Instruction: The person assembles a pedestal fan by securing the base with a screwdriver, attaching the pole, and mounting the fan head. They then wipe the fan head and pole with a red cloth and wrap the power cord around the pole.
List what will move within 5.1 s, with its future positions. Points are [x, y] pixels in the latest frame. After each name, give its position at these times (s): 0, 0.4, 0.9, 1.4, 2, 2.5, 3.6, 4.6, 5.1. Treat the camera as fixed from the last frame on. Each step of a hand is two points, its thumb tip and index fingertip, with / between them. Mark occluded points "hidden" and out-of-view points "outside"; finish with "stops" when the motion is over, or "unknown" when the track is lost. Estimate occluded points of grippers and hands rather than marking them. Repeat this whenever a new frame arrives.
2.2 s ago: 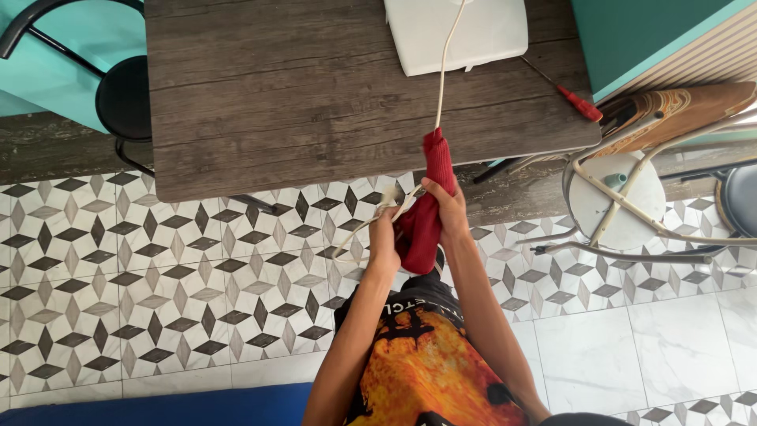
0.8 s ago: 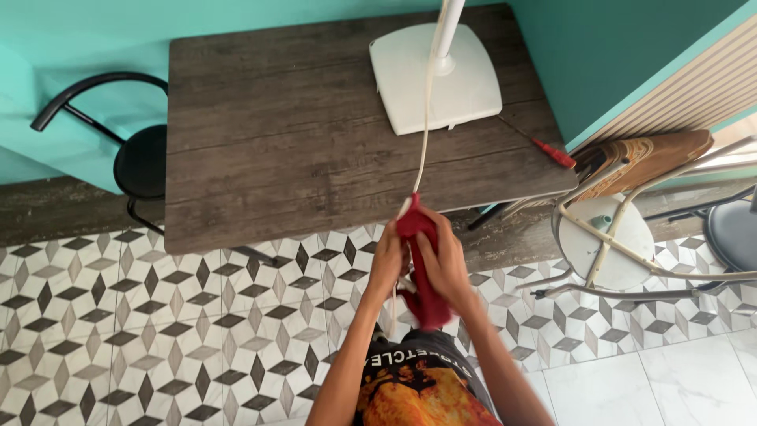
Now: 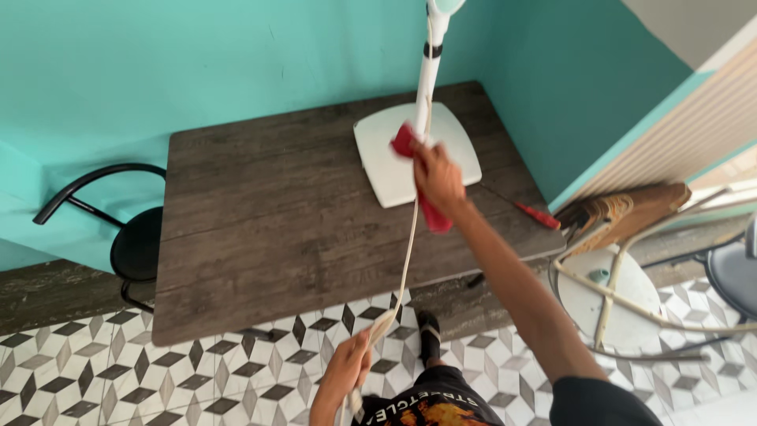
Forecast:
red cloth: [423, 180] [428, 118] [423, 263] [423, 263] [423, 263] [423, 263] [423, 263] [431, 264] [418, 245]
white power cord: [405, 278] [409, 246] [409, 209] [402, 181] [438, 180] [436, 219] [411, 140] [426, 179] [424, 184]
left hand: [362, 334]/[378, 331] [375, 333]/[385, 349] [395, 178]/[386, 171] [403, 173]/[390, 166] [433, 192]/[438, 189] [406, 175]/[384, 157] [416, 139]/[395, 143] [425, 211]/[397, 206] [406, 212]/[408, 220]
right hand: [415, 160]/[413, 144] [432, 96]/[436, 83] [428, 213]/[431, 204] [438, 209]/[431, 215] [437, 168]/[439, 173] [446, 229]/[438, 216] [404, 141]/[404, 140] [434, 194]/[440, 176] [445, 216]/[443, 218]

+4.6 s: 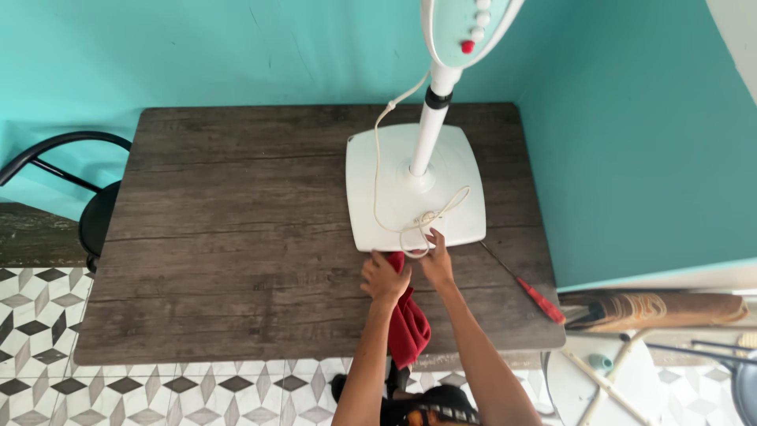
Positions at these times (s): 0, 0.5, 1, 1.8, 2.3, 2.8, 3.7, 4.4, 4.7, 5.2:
red cloth: [407, 317] [396, 292] [386, 296] [319, 298] [329, 303] [329, 307] [280, 299] [333, 268] [426, 286] [462, 257]
red-handled screwdriver: [529, 290] [529, 290] [529, 290] [529, 290] [529, 290] [529, 290] [529, 290] [529, 290] [506, 271] [483, 267]
left hand: [405, 269]/[374, 254] [378, 271]/[383, 273] [366, 273]/[359, 274] [255, 313]/[250, 309] [282, 287]/[263, 260] [282, 334]/[271, 337] [267, 309]/[270, 306] [349, 293]/[326, 275] [426, 295]/[413, 296] [441, 275]/[434, 254]
right hand: [420, 250]/[434, 227] [422, 289]/[423, 283] [409, 275]/[410, 271] [417, 299]/[417, 304] [410, 274]/[433, 258] [382, 325]/[398, 315] [327, 320]/[336, 307] [498, 295]/[512, 273] [516, 285]/[523, 276] [475, 287]/[486, 273]

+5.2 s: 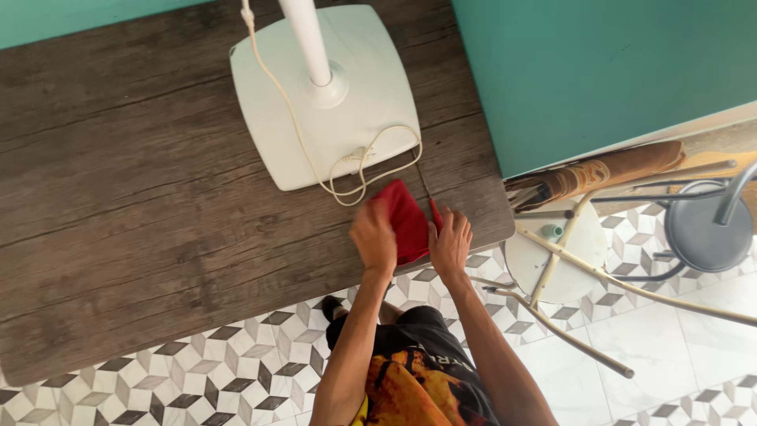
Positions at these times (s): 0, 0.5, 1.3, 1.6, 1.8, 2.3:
red cloth: [403, 222] [443, 307] stops
red-handled screwdriver: [433, 207] [456, 218] stops
left hand: [390, 222]/[377, 202] [382, 233]/[362, 208] [385, 229]/[387, 212] [374, 236]/[373, 220] [372, 240]/[371, 222] [368, 266]/[368, 253]
right hand: [428, 228]/[437, 210] [404, 231]/[403, 207] [394, 225]/[396, 225] [376, 239]/[377, 233] [370, 246]/[370, 237] [374, 275]/[374, 268]

